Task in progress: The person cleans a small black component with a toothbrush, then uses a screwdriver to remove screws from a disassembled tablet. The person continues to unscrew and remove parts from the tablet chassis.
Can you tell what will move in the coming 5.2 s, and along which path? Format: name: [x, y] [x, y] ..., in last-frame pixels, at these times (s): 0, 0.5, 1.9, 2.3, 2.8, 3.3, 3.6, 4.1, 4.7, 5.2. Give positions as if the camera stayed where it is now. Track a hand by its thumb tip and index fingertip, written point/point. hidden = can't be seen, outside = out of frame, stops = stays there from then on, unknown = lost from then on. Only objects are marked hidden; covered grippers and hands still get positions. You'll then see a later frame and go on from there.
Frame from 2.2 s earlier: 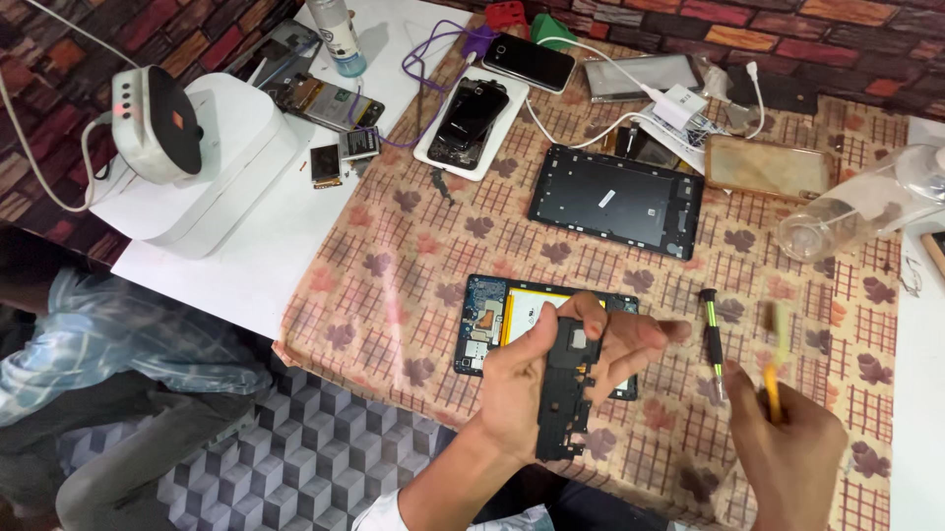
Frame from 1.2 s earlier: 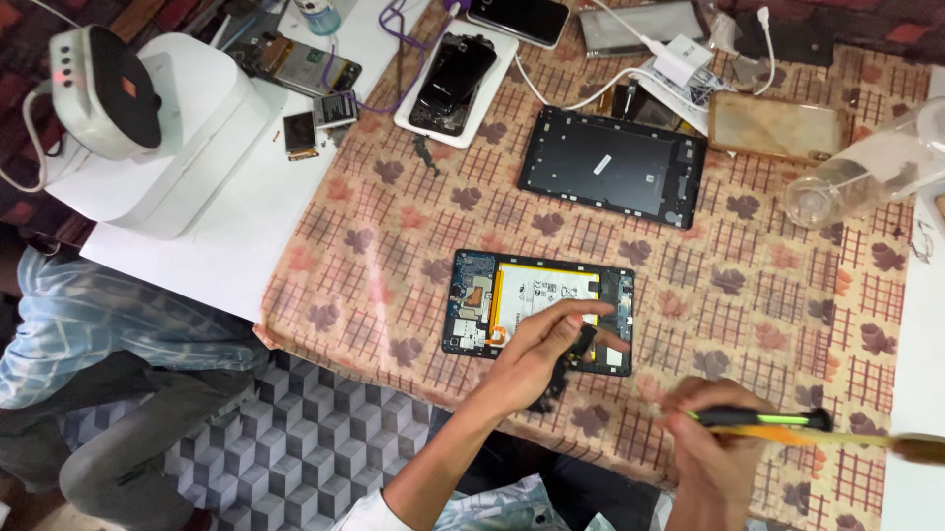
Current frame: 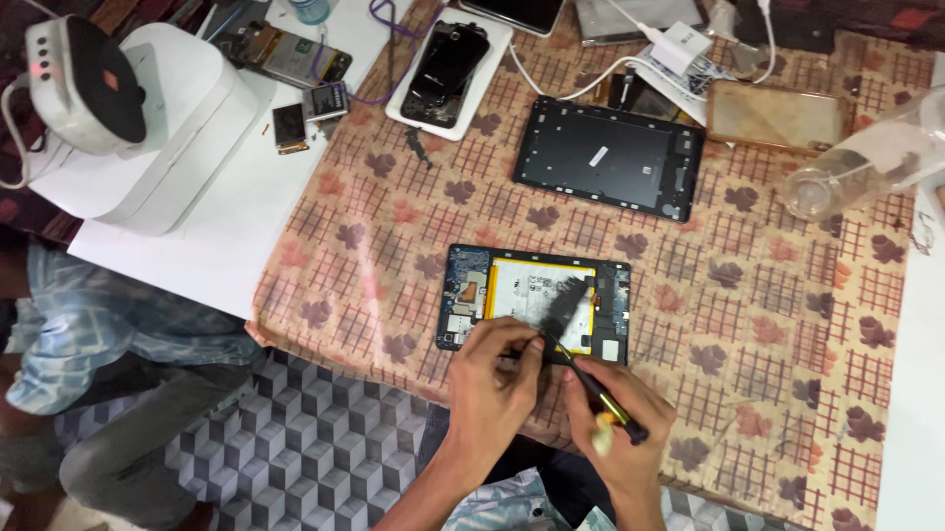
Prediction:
black plastic speaker component: [558, 317] [553, 331] [548, 325] [550, 327] stops
yellow-orange toothbrush: [604, 431] [647, 455] [579, 402] [534, 448] [528, 476] [518, 468] [563, 454] [584, 454] [548, 457] [662, 456]
black and green screwdriver: [598, 392] [614, 401] [596, 378] [556, 403] [548, 409] [544, 402] [568, 405] [581, 397] [559, 383] [612, 395]
left hand: [534, 346]/[532, 333] [558, 371]/[553, 292] [547, 375]/[542, 283] [540, 378]/[543, 286] [536, 378]/[542, 287] [530, 385]/[542, 288] [527, 386]/[544, 288] [546, 382]/[542, 289] [538, 377]/[543, 285] [544, 373]/[549, 291]
right hand: [575, 376]/[585, 363] [595, 391]/[608, 374] [572, 375]/[578, 353] [556, 395]/[556, 374] [545, 420]/[549, 384] [552, 450]/[536, 396] [563, 411]/[559, 382] [577, 393]/[578, 372] [564, 413]/[554, 374] [620, 405]/[609, 374]

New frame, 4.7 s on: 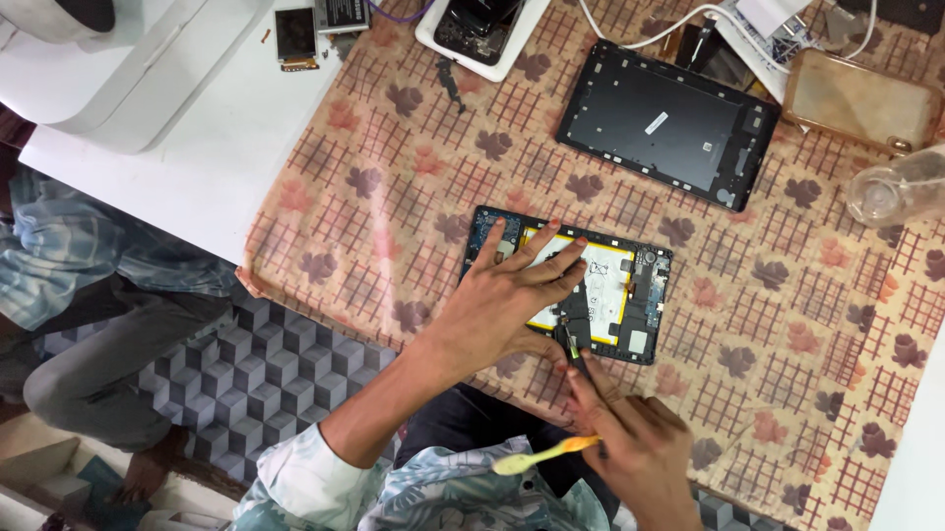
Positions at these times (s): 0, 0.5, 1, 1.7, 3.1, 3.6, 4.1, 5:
black plastic speaker component: [574, 317] [581, 321] [550, 279] [599, 284] [556, 323] [585, 354] stops
yellow-orange toothbrush: [558, 448] [679, 464] [758, 317] [609, 331] [567, 395] [598, 367] [613, 354] [595, 391]
black and green screwdriver: [586, 381] [643, 402] [724, 330] [693, 312] stops
left hand: [558, 365]/[578, 267] [565, 362]/[585, 275] [553, 304]/[551, 272] [574, 304]/[587, 278] [523, 297]/[586, 292] [557, 305]/[643, 314] [557, 320]/[651, 305] [571, 304]/[665, 312]
right hand: [578, 404]/[576, 365] [641, 404]/[633, 371] [740, 324]/[753, 344] [613, 394]/[616, 335] [583, 416]/[572, 408] [620, 411]/[609, 384] [616, 405]/[609, 382] [599, 410]/[600, 392]

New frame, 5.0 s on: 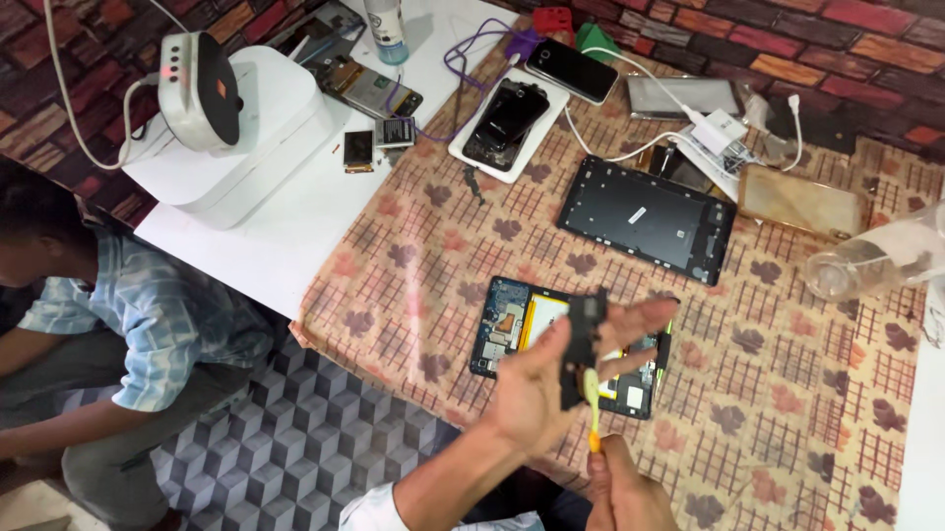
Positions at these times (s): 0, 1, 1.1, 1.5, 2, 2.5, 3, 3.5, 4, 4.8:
black plastic speaker component: [580, 350] [592, 353] [606, 360] [592, 353] [541, 325] [535, 347] [544, 360] [532, 370] [562, 380] [552, 378]
yellow-orange toothbrush: [594, 431] [595, 441] [617, 412] [594, 422] [612, 401] [589, 404] [551, 404] [561, 407] [579, 403] [571, 423]
left hand: [564, 313]/[634, 318] [555, 321]/[648, 312] [573, 327]/[669, 328] [554, 318]/[644, 322] [492, 299]/[571, 292] [493, 278]/[556, 306] [522, 295]/[574, 337] [473, 308]/[576, 337] [493, 327]/[597, 362] [468, 310]/[571, 356]
right hand: [598, 448]/[598, 431] [605, 444]/[601, 433] [603, 441]/[600, 428] [594, 448]/[591, 441] [617, 421]/[618, 420] [592, 429]/[572, 427] [568, 418]/[568, 412] [574, 420]/[574, 409] [587, 420]/[583, 408] [588, 439]/[588, 429]

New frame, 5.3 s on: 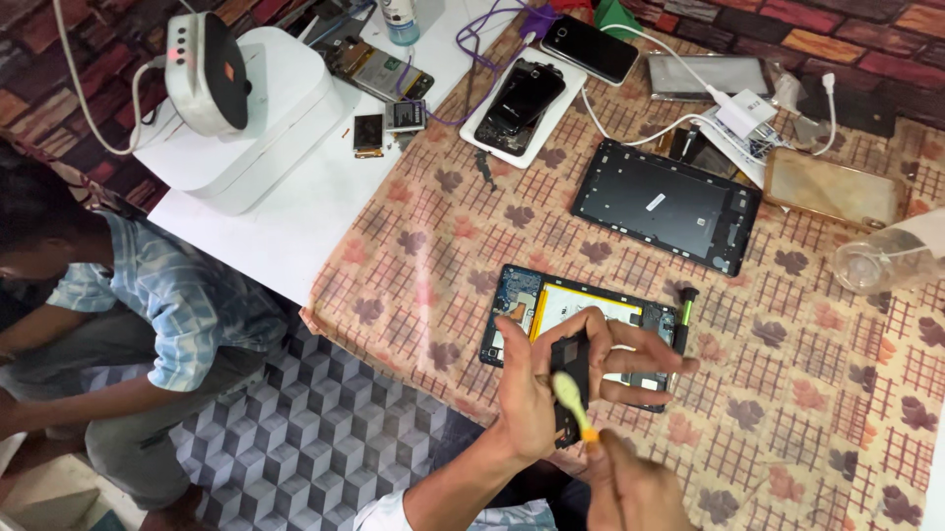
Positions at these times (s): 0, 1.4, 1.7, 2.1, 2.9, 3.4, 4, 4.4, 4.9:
black plastic speaker component: [570, 383] [570, 378] [578, 383] [585, 392] [576, 373] [572, 364] [567, 363] [537, 355] [561, 373]
yellow-orange toothbrush: [585, 428] [590, 414] [611, 398] [615, 389] [592, 404] [584, 427] [584, 414] [570, 454] [601, 417]
left hand: [496, 309]/[596, 366] [532, 275]/[591, 350] [550, 288]/[624, 348] [551, 295]/[648, 341] [563, 267]/[586, 342] [555, 275]/[584, 341] [534, 259]/[569, 343] [486, 249]/[542, 318] [554, 277]/[563, 310]
right hand: [599, 444]/[599, 428] [601, 437]/[592, 438] [617, 437]/[603, 435] [622, 428]/[608, 433] [603, 428]/[605, 410] [594, 453]/[587, 449] [595, 444]/[589, 433] [581, 461]/[578, 451] [615, 456]/[608, 464]

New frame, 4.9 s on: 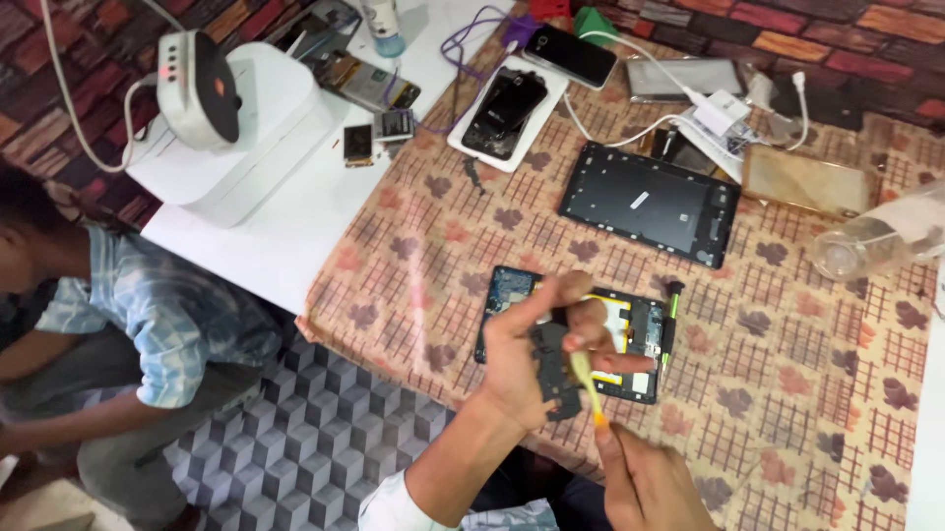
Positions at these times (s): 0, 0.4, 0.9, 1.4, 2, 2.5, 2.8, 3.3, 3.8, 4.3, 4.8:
black plastic speaker component: [554, 366] [552, 373] [544, 339] [549, 323] [549, 338] [523, 335] [518, 340] [530, 352] [549, 354] [575, 361] [577, 364]
yellow-orange toothbrush: [596, 410] [616, 426] [603, 430] [588, 425] [585, 425] [579, 455] [567, 463] [579, 439] [666, 400] [654, 381] [657, 390]
left hand: [544, 272]/[553, 304] [550, 268]/[562, 316] [525, 241]/[544, 291] [503, 236]/[558, 270] [504, 245]/[562, 288] [474, 238]/[531, 281] [459, 245]/[520, 286] [482, 261]/[533, 310] [515, 280]/[540, 303] [543, 295]/[599, 293] [539, 289]/[587, 320]
right hand: [611, 447]/[605, 455] [622, 446]/[619, 447] [618, 463]/[609, 447] [597, 452]/[587, 454] [591, 452]/[582, 450] [587, 464]/[585, 448] [581, 478]/[580, 458] [587, 453]/[589, 431] [624, 421]/[621, 436] [589, 385]/[599, 413] [599, 410]/[597, 421]

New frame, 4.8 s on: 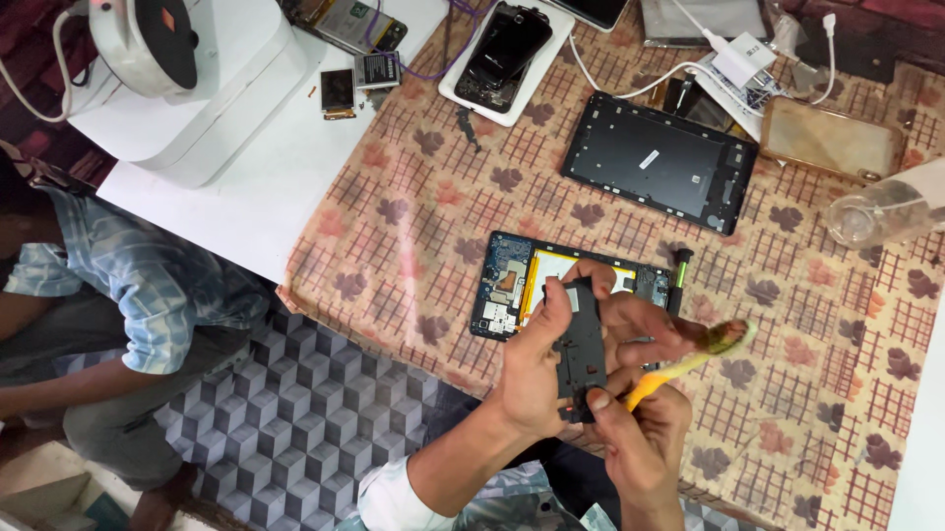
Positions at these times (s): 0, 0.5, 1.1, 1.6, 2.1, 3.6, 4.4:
black plastic speaker component: [580, 351] [569, 346] [547, 340] [579, 333] [684, 306] [641, 322] [638, 320]
yellow-orange toothbrush: [664, 375] [650, 362] [578, 404] [656, 399] [734, 358] [661, 334] [668, 342]
left hand: [541, 273]/[595, 308] [548, 279]/[575, 309] [528, 268]/[570, 303] [550, 274]/[566, 282] [612, 309]/[605, 261] [624, 365]/[634, 285] [618, 322]/[621, 290]
right hand: [601, 395]/[599, 406] [606, 382]/[599, 393] [582, 418]/[573, 406] [607, 419]/[620, 417] [700, 354]/[702, 351] [649, 341]/[662, 330] [632, 362]/[662, 351]

